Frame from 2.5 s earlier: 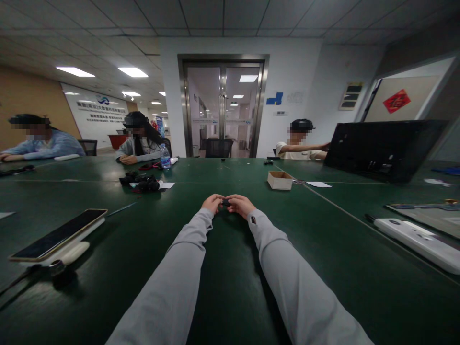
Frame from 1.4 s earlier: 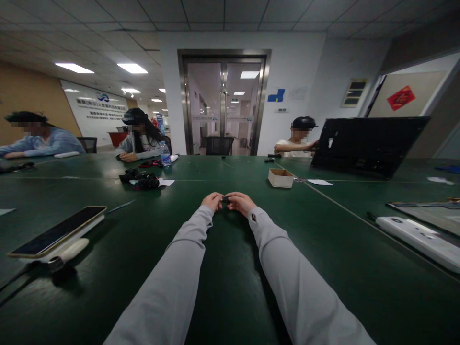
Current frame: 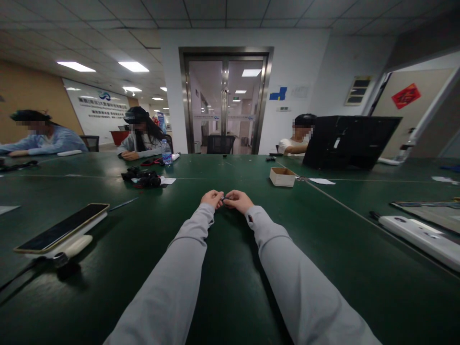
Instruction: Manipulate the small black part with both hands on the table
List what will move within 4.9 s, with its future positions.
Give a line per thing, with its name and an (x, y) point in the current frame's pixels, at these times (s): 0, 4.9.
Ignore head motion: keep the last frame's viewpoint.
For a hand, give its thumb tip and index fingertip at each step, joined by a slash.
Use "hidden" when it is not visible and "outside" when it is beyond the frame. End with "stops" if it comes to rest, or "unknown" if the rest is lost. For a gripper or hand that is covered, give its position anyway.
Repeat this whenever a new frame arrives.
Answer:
small black cylindrical part with metal tip: (224, 198) (215, 206)
left hand: (223, 192)/(221, 197) (205, 195)/(207, 197)
right hand: (224, 202)/(226, 198) (276, 169)/(273, 161)

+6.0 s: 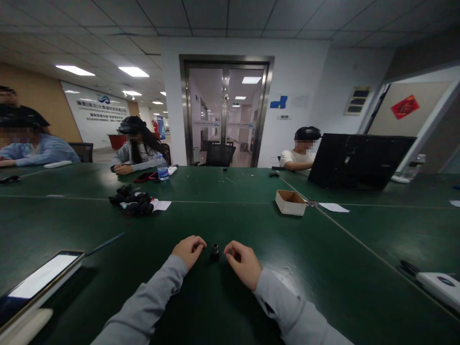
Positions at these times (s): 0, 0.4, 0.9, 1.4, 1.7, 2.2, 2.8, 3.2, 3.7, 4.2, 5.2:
small black cylindrical part with metal tip: (215, 253) (215, 253) (215, 253) (215, 253) (215, 253) (215, 253) (215, 253) (221, 253) (221, 239) (222, 230) (220, 233)
left hand: (202, 246)/(205, 248) (200, 250)/(202, 252) (200, 252)/(202, 253) (201, 256)/(204, 253) (201, 258)/(205, 253) (202, 258)/(205, 253) (204, 253)/(210, 241) (218, 251)/(223, 245) (220, 240)/(222, 235) (219, 229)/(219, 226) (216, 227)/(214, 231)
right hand: (228, 255)/(224, 255) (229, 260)/(224, 260) (227, 261)/(222, 263) (228, 261)/(223, 259) (228, 262)/(224, 255) (229, 261)/(227, 252) (226, 263)/(223, 247) (218, 258)/(217, 253) (218, 243)/(219, 242) (219, 235)/(224, 233) (222, 237)/(221, 229)

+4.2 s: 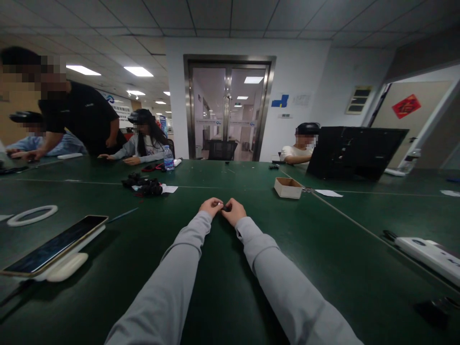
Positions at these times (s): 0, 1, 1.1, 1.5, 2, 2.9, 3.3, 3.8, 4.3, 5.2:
left hand: (222, 206)/(222, 205) (219, 204)/(218, 208) (220, 205)/(218, 208) (219, 205)/(218, 207) (219, 205)/(218, 207) (218, 204)/(218, 206) (218, 205)/(218, 207) (219, 206)/(217, 209) (218, 203)/(217, 212) (220, 203)/(219, 207)

